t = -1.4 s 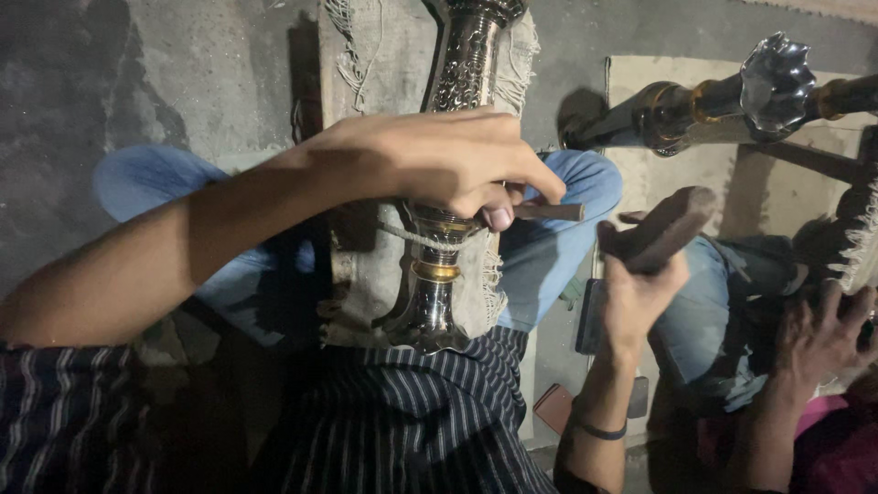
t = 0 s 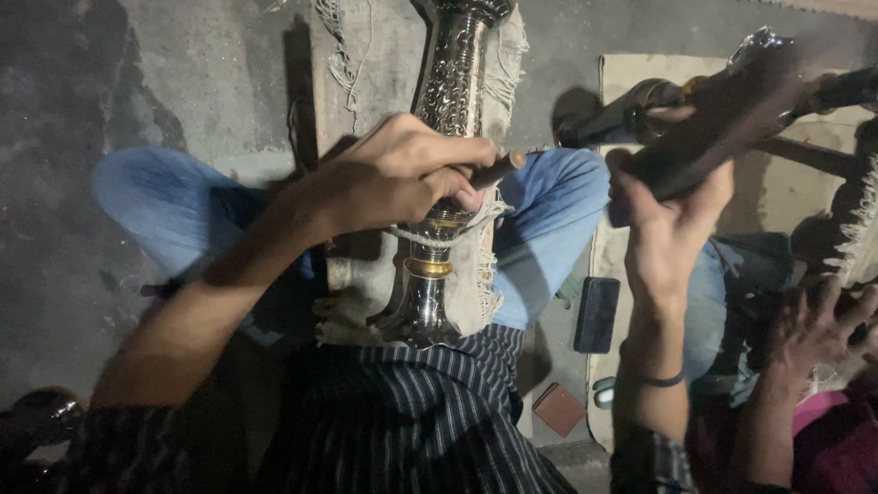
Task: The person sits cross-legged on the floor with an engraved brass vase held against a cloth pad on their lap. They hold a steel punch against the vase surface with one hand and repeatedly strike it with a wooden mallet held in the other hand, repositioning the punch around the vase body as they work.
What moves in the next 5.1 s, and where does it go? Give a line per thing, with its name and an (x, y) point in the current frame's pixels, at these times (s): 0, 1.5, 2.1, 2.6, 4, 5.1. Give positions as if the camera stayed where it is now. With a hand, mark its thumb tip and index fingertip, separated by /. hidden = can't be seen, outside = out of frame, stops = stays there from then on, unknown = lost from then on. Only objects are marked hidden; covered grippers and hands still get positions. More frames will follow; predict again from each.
steel punch: (494, 173) (460, 177) (478, 158) (509, 154) (487, 153) (515, 145)
wooden mallet: (702, 134) (564, 179) (638, 78) (584, 136) (760, 75) (620, 113)
left hand: (468, 196)/(483, 181) (464, 194)/(465, 165) (473, 184)/(483, 153) (490, 173)/(524, 139) (468, 176)/(481, 158) (487, 180)/(495, 154)
right hand: (609, 169)/(661, 122) (530, 200)/(547, 185) (600, 154)/(626, 73) (566, 181)/(592, 138) (676, 169)/(739, 79) (599, 168)/(624, 112)

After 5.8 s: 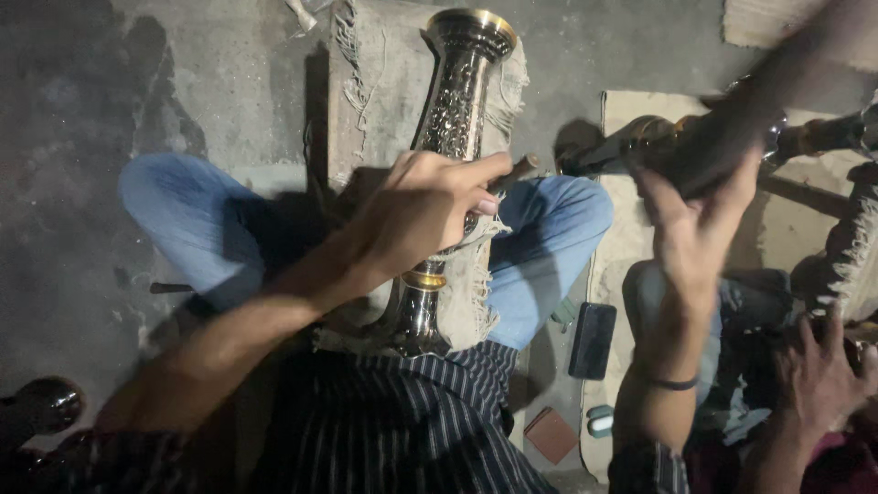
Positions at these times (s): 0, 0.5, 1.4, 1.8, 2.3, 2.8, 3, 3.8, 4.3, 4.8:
steel punch: (508, 177) (477, 171) (499, 166) (513, 165) (517, 172) (489, 185) (470, 187) (463, 176) (486, 178) (507, 184)
wooden mallet: (755, 103) (656, 114) (605, 142) (608, 143) (601, 156) (586, 130) (559, 147) (534, 127) (574, 137) (747, 55)
left hand: (481, 197)/(502, 170) (466, 199)/(470, 174) (490, 191)/(501, 163) (498, 182)/(525, 146) (496, 181)/(526, 151) (460, 205)/(478, 185) (457, 183)/(467, 173) (459, 187)/(460, 180) (475, 184)/(492, 157) (476, 197)/(506, 173)
right hand: (629, 164)/(695, 84) (680, 177)/(701, 103) (629, 181)/(620, 108) (623, 195)/(637, 118) (607, 184)/(638, 114) (620, 170)/(592, 100) (623, 170)/(581, 99) (599, 124)/(580, 75) (622, 173)/(590, 94) (647, 171)/(761, 69)

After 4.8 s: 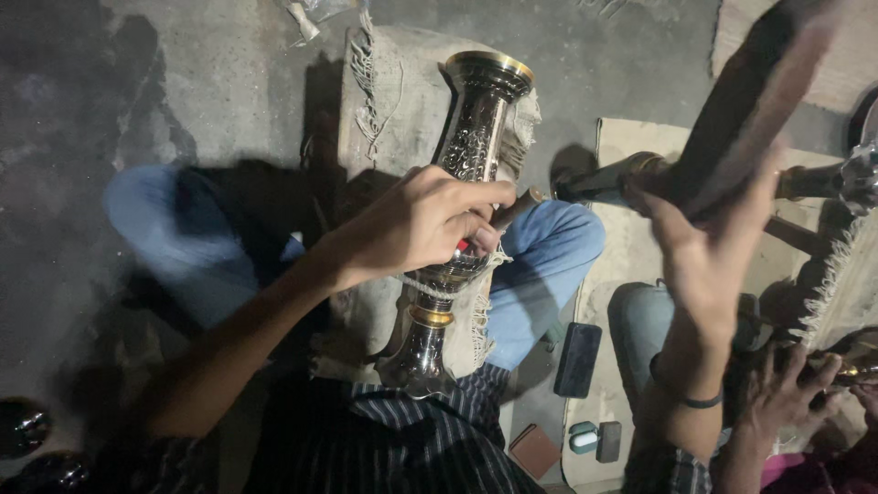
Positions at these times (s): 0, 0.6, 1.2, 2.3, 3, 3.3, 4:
steel punch: (510, 213) (484, 228) hidden hidden (250, 226) (265, 201) (269, 255)
wooden mallet: (748, 110) (556, 188) (431, 207) (371, 267) (565, 195) (555, 248) (584, 242)
left hand: (479, 223)/(510, 201) (479, 242)/(485, 213) (431, 267)/(442, 264) (429, 270)/(419, 245) (273, 224)/(247, 215) (292, 199)/(264, 185) (291, 250)/(278, 237)
right hand: (647, 210)/(760, 124) (608, 197)/(576, 151) (520, 196)/(445, 147) (441, 230)/(361, 187) (567, 240)/(589, 188) (546, 268)/(574, 236) (541, 262)/(566, 252)

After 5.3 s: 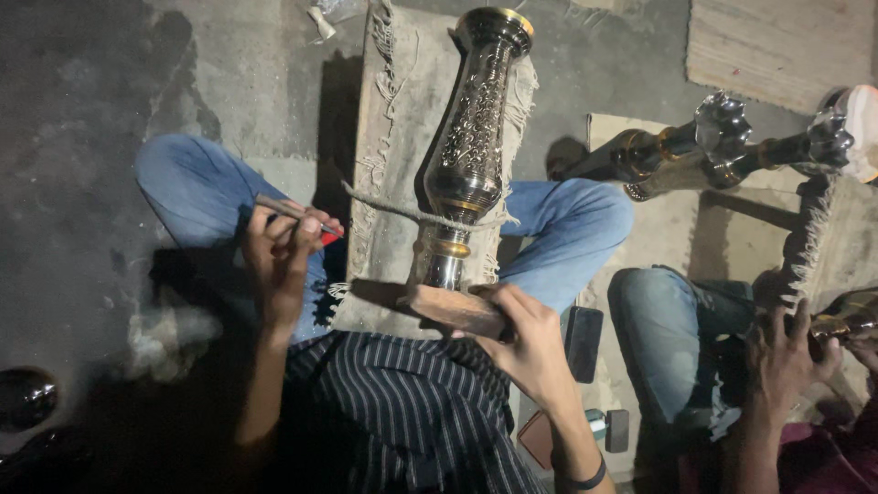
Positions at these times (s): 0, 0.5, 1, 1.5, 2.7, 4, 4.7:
steel punch: (295, 214) (305, 212) (299, 197) (330, 180) (448, 159) (487, 180) (488, 187)
wooden mallet: (464, 313) (466, 317) (519, 298) (565, 234) (602, 169) (588, 133) (600, 185)
left hand: (314, 203)/(299, 189) (327, 202)/(315, 191) (325, 183)/(304, 168) (362, 178)/(344, 164) (468, 190)/(462, 171) (476, 198)/(487, 177) (494, 210)/(498, 201)
right hand: (468, 338)/(484, 299) (483, 334)/(490, 306) (498, 310)/(520, 287) (526, 223)/(539, 231) (563, 206)/(586, 197) (639, 166)/(609, 95) (646, 194)/(622, 149)

